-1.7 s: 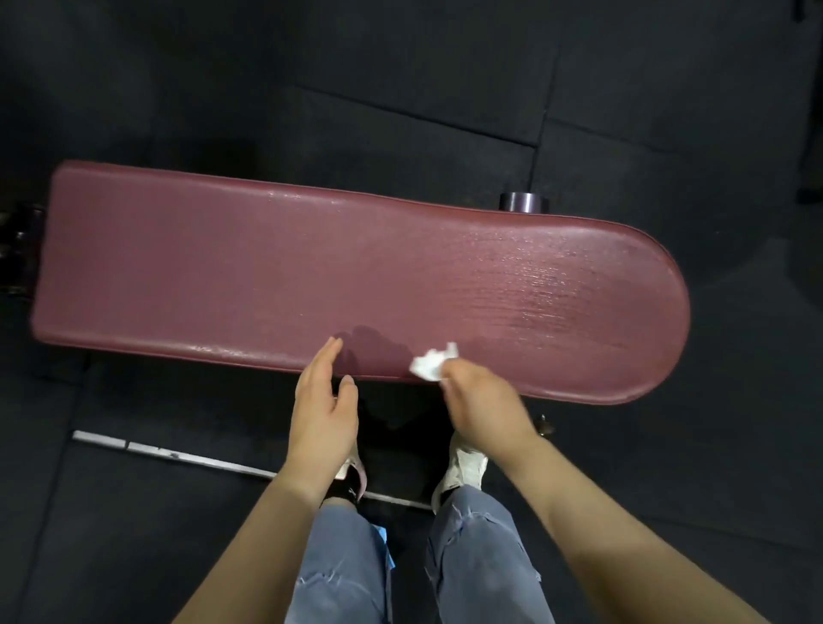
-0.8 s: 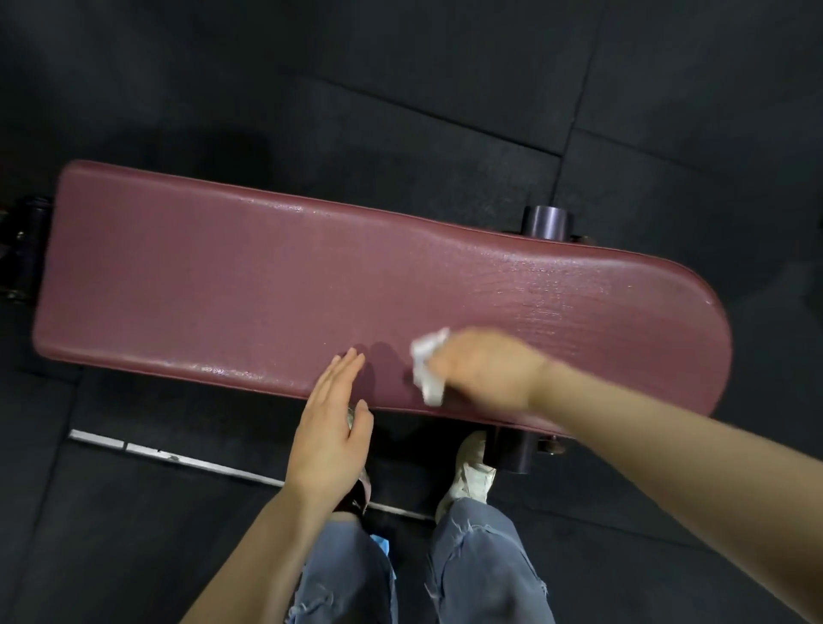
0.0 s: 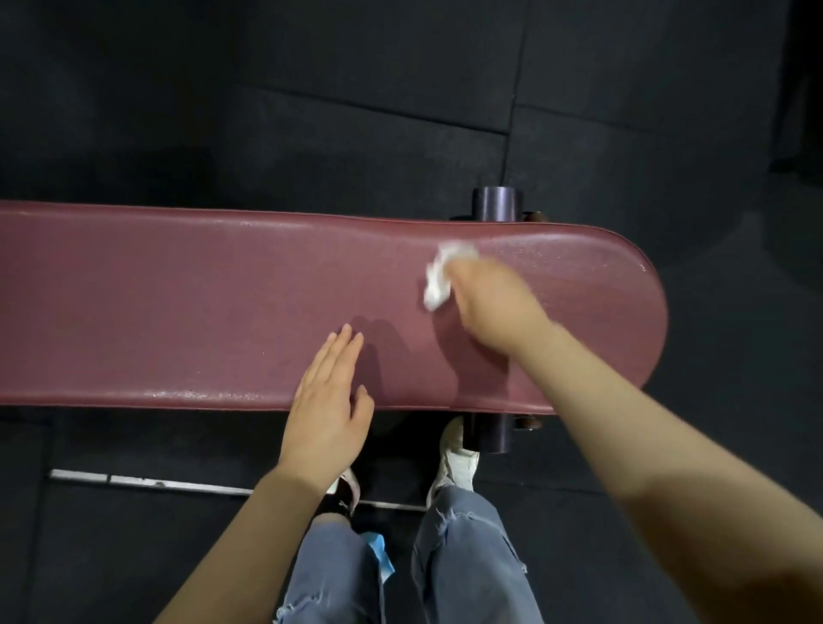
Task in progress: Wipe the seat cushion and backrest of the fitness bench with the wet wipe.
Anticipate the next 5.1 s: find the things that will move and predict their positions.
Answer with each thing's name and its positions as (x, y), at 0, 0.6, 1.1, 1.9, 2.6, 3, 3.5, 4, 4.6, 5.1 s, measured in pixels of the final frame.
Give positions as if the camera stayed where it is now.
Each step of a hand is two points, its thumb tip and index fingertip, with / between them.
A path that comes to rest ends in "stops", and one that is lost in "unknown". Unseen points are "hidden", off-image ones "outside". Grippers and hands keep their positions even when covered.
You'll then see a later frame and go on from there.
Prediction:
white wet wipe: (444, 273) (476, 252) (507, 216) (564, 301) (615, 353) (597, 226) (632, 376) (638, 261) (602, 421) (793, 491)
left hand: (358, 384)/(357, 329) (402, 384)/(405, 331) (424, 375)/(431, 324) (458, 379)/(474, 325) (474, 376)/(485, 320) (483, 383)/(488, 319) (486, 380)/(492, 315) (478, 380)/(488, 319) (521, 406)/(519, 349) (683, 508)/(657, 431)
right hand: (462, 288)/(446, 289) (508, 276)/(495, 256) (532, 228)/(528, 206) (582, 334)/(576, 310) (631, 382)/(623, 372) (613, 238)/(615, 224) (641, 393)/(633, 391) (665, 258)/(666, 263) (617, 449)/(606, 456) outside

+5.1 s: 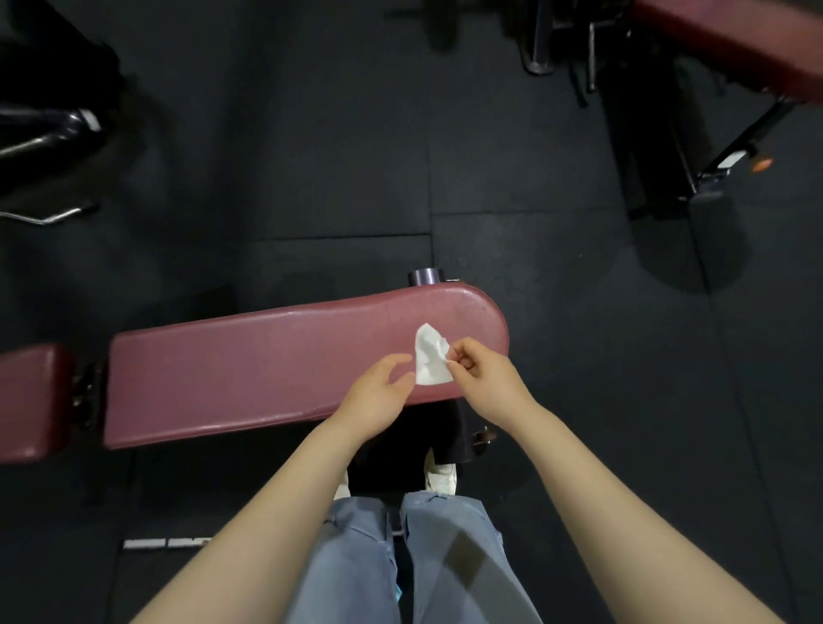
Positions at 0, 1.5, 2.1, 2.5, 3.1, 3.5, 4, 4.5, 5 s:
white wet wipe: (432, 355) outside outside outside (191, 352) (263, 313) (134, 330) (287, 336) (161, 353)
left hand: (409, 374)/(411, 354) outside outside outside (42, 386)/(59, 369) (111, 398)/(125, 382) (72, 395)/(82, 378) (96, 411)/(106, 385) (90, 436)/(104, 407)
right hand: (450, 362)/(448, 366) outside outside outside (193, 349)/(205, 343) (266, 318)/(276, 299) (135, 351)/(123, 350) (271, 346)/(283, 336) (160, 372)/(158, 363)

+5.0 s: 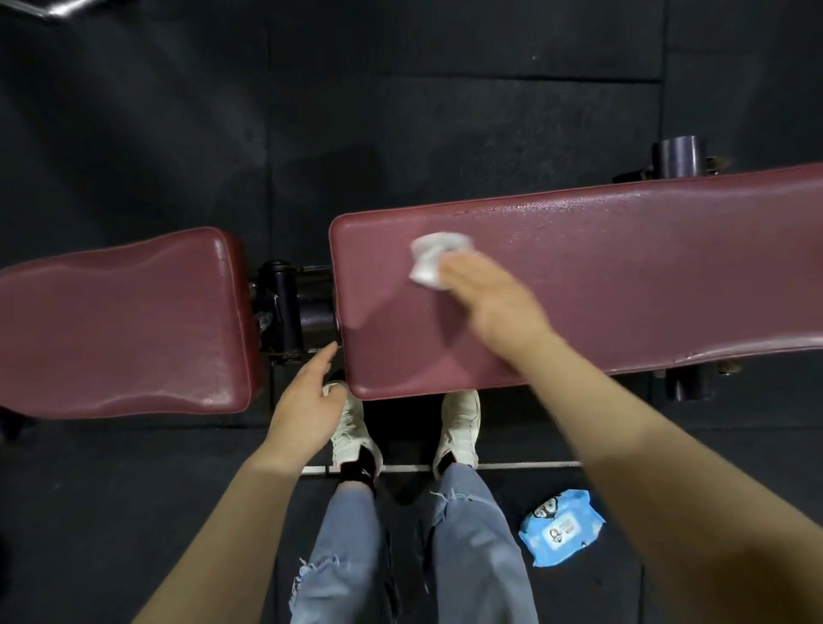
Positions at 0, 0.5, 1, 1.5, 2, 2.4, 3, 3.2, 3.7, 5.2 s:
white wet wipe: (437, 256) (357, 296) (504, 278) (716, 292) (375, 370) (514, 332) (575, 345) (353, 368) (595, 394) (561, 375)
left hand: (335, 387)/(333, 340) (340, 397)/(344, 349) (349, 408)/(351, 353) (360, 436)/(351, 381) (346, 444)/(349, 401) (347, 431)/(350, 387) (329, 406)/(349, 389) (319, 401)/(340, 384) (337, 411)/(349, 384) (350, 420)/(355, 393)
right hand: (448, 289)/(425, 273) (405, 320)/(379, 304) (462, 314)/(474, 280) (691, 334)/(682, 295) (416, 399)/(382, 381) (493, 368)/(480, 343) (554, 381)/(547, 352) (375, 413)/(349, 384) (580, 430)/(570, 393) (599, 418)/(552, 393)

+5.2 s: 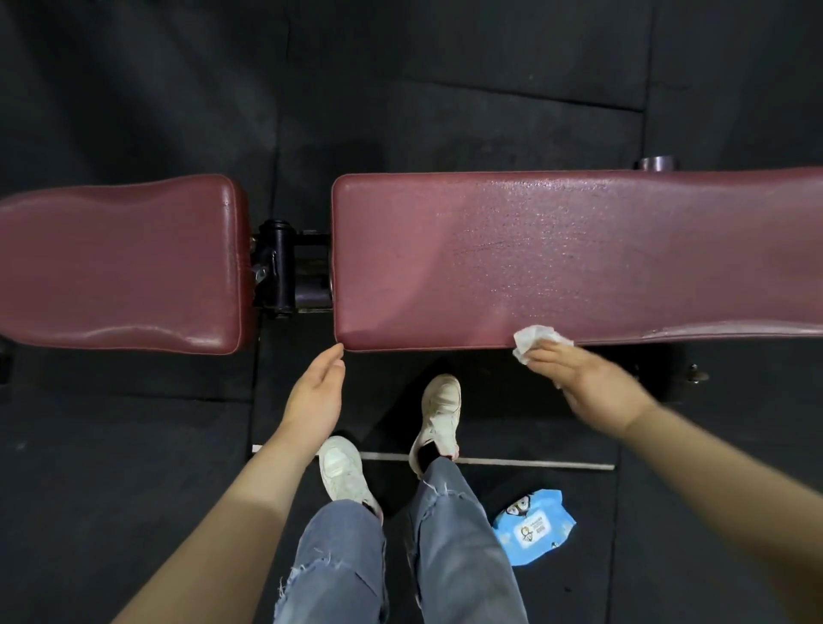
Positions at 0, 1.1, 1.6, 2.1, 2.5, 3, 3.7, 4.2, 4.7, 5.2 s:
white wet wipe: (538, 341) (336, 205) (348, 217) (377, 207) (412, 304) (470, 312) (501, 184) (529, 233) (569, 317) (603, 214)
left hand: (336, 361)/(342, 341) (328, 355)/(331, 333) (316, 337)/(319, 316) (344, 315)/(337, 284) (382, 312)/(374, 266) (425, 295)/(422, 247) (457, 295)/(459, 244) (464, 286)/(470, 236) stops
right hand: (570, 383)/(529, 357) (327, 196)/(350, 200) (366, 220)/(356, 220) (399, 219)/(381, 216) (438, 322)/(433, 324) (502, 329)/(486, 334) (527, 197)/(519, 193) (542, 261)/(535, 254) (577, 335)/(567, 342) (602, 240)/(599, 240)

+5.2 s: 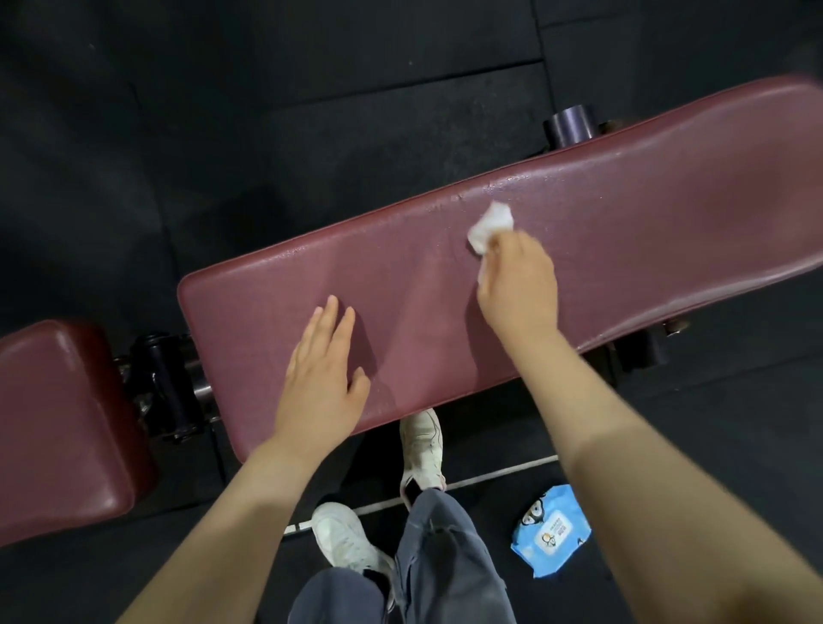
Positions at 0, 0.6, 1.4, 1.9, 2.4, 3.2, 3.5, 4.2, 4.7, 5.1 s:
white wet wipe: (490, 226) (548, 401) hidden hidden hidden hidden hidden hidden outside outside
left hand: (356, 366)/(346, 304) (346, 416)/(340, 340) unknown
right hand: (498, 257)/(496, 256) (555, 405)/(546, 400) unknown

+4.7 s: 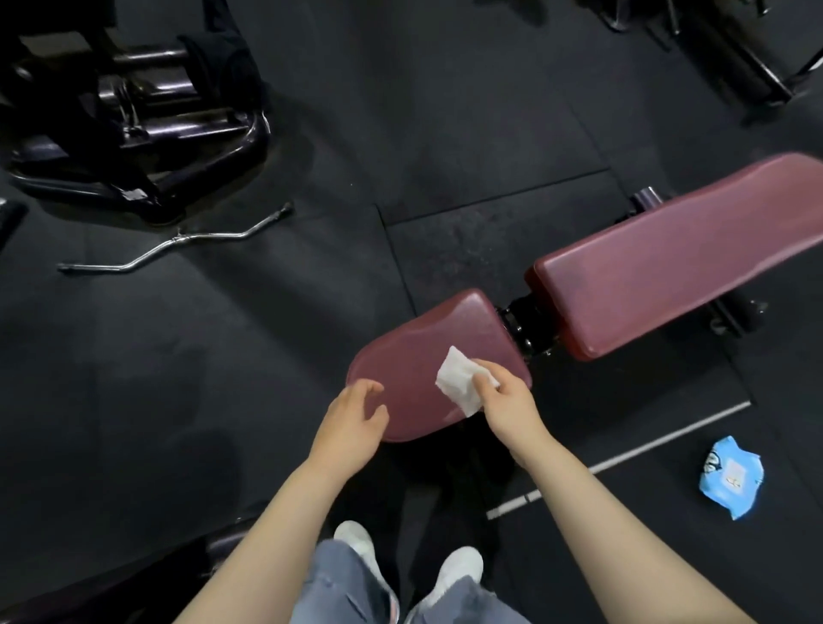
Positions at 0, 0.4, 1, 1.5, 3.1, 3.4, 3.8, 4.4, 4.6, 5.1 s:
white wet wipe: (462, 381) (489, 291) (362, 361) (363, 376) (450, 353) (452, 362) (368, 413) (417, 409) (512, 387) (527, 387)
left hand: (382, 403)/(383, 383) (370, 379)/(373, 361) (331, 356)/(348, 351) (328, 362)/(349, 357) (350, 368)/(357, 354) stops
right hand: (479, 376)/(465, 363) (499, 300)/(500, 284) (377, 374)/(357, 369) (375, 398)/(355, 390) (450, 378)/(441, 368) (462, 383)/(449, 368) (391, 429)/(375, 423) (437, 421)/(421, 415) (512, 410)/(505, 395) (540, 401)/(529, 389)

